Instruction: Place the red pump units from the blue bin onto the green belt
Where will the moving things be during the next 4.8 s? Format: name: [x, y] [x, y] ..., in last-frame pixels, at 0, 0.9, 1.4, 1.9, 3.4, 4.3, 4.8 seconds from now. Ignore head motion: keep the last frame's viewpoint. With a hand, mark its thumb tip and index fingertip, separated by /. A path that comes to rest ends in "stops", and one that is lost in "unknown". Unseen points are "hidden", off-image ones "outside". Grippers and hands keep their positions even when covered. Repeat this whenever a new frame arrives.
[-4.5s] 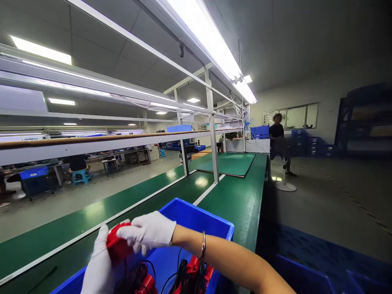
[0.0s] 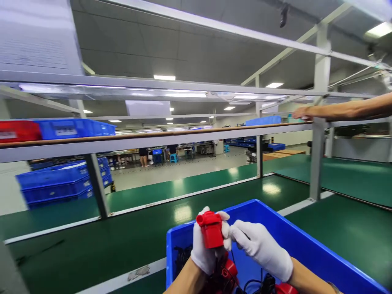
red pump with black cord: [211, 229] [229, 241] [167, 170] [145, 235] [64, 270] stops
red pump with black cord: hidden hidden hidden hidden [220, 240] [230, 281] [238, 160]
left hand: [207, 210]/[226, 220] [243, 279]/[214, 224] [151, 259]/[148, 257] [157, 258]/[156, 255] [205, 216]/[230, 231] outside/[217, 263] [151, 249]/[143, 248]
right hand: [229, 229]/[231, 245] [239, 252]/[233, 247] [192, 166]/[206, 164] [147, 226]/[154, 224] [223, 218]/[235, 239] outside [242, 164]/[252, 165]

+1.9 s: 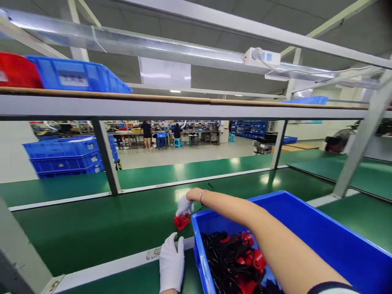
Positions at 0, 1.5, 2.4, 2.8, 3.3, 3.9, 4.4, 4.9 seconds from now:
red pump with black cord: [182, 220] [90, 257] stops
red pump with black cord: hidden [297, 239] outside [297, 140] [229, 202] [216, 204] stops
red pump with black cord: hidden hidden hidden hidden hidden outside [335, 293] outside
left hand: [179, 240]/[176, 236] [274, 207]/[308, 228] outside [176, 232]/[166, 229] [182, 235]/[176, 232] [176, 234]/[173, 233] [196, 232]/[201, 227] [298, 244]/[313, 240]
right hand: [172, 208]/[178, 206] [318, 214]/[324, 241] outside [306, 145]/[317, 148] [224, 203]/[228, 200] [294, 272]/[297, 265] [331, 279]/[337, 278] [339, 238]/[364, 266]

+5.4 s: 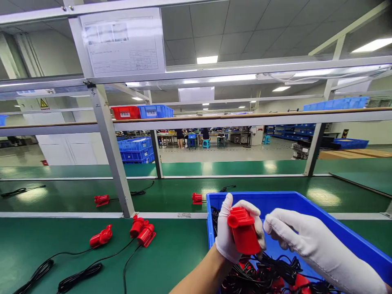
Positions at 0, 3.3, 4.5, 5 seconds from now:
red pump with black cord: [243, 229] hidden hidden [202, 194]
red pump with black cord: hidden [347, 290] [248, 211] [238, 221]
left hand: [228, 196]/[255, 213] [233, 194]/[230, 189] [237, 192]/[256, 206] [226, 197]/[257, 215]
right hand: [266, 220]/[272, 239] [341, 281]/[344, 278] [263, 207]/[267, 228] [262, 234]/[272, 261]

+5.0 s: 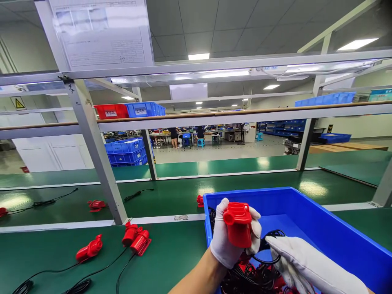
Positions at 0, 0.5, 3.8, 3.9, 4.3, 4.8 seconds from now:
red pump with black cord: [238, 225] [247, 221] hidden hidden hidden hidden
red pump with black cord: hidden hidden [247, 191] [242, 194] [243, 205] [241, 203]
left hand: [224, 199]/[258, 218] [239, 213]/[247, 209] [234, 179]/[251, 187] [227, 180]/[248, 191] [231, 185]/[253, 197] [226, 188]/[251, 199]
right hand: [263, 237]/[274, 264] [277, 231]/[279, 260] [253, 178]/[259, 197] [253, 189]/[256, 199] [259, 207]/[254, 212] [254, 210]/[252, 207]

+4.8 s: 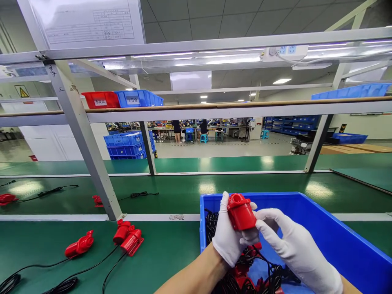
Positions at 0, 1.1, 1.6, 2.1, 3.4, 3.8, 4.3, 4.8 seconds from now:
red pump with black cord: [241, 212] [253, 214] [255, 228] [267, 206] hidden hidden hidden hidden
red pump with black cord: hidden hidden hidden hidden hidden outside [334, 293] [223, 222]
left hand: [225, 193]/[255, 209] [247, 208]/[249, 200] [259, 238]/[235, 204] [257, 251]/[257, 246] [243, 228]/[247, 237] [250, 254]/[251, 248] [254, 256]/[255, 246] [214, 205]/[227, 202]
right hand: [257, 224]/[254, 219] [274, 217]/[269, 232] [276, 242]/[257, 228] [290, 197]/[274, 216] unknown

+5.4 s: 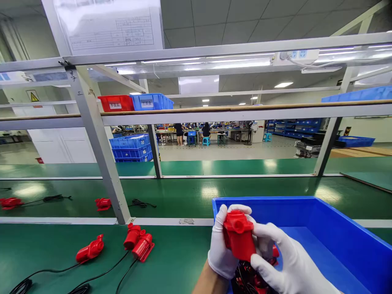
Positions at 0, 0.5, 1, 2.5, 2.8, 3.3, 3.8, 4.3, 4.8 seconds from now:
red pump with black cord: [239, 234] [245, 237] [250, 246] [276, 197] [265, 194] hidden hidden hidden hidden
left hand: [222, 205]/[245, 211] [257, 268]/[232, 210] [231, 222]/[223, 211] [238, 225]/[236, 216] [240, 223]/[238, 217] [243, 223]/[241, 224] [243, 223]/[239, 223] [242, 224]/[239, 223] [229, 208]/[226, 202]
right hand: [252, 255]/[248, 232] [261, 245]/[260, 250] [270, 269]/[261, 258] [267, 191]/[271, 191] [259, 183]/[265, 188] [248, 247]/[233, 223] [301, 232]/[321, 251] [249, 248]/[236, 233] unknown

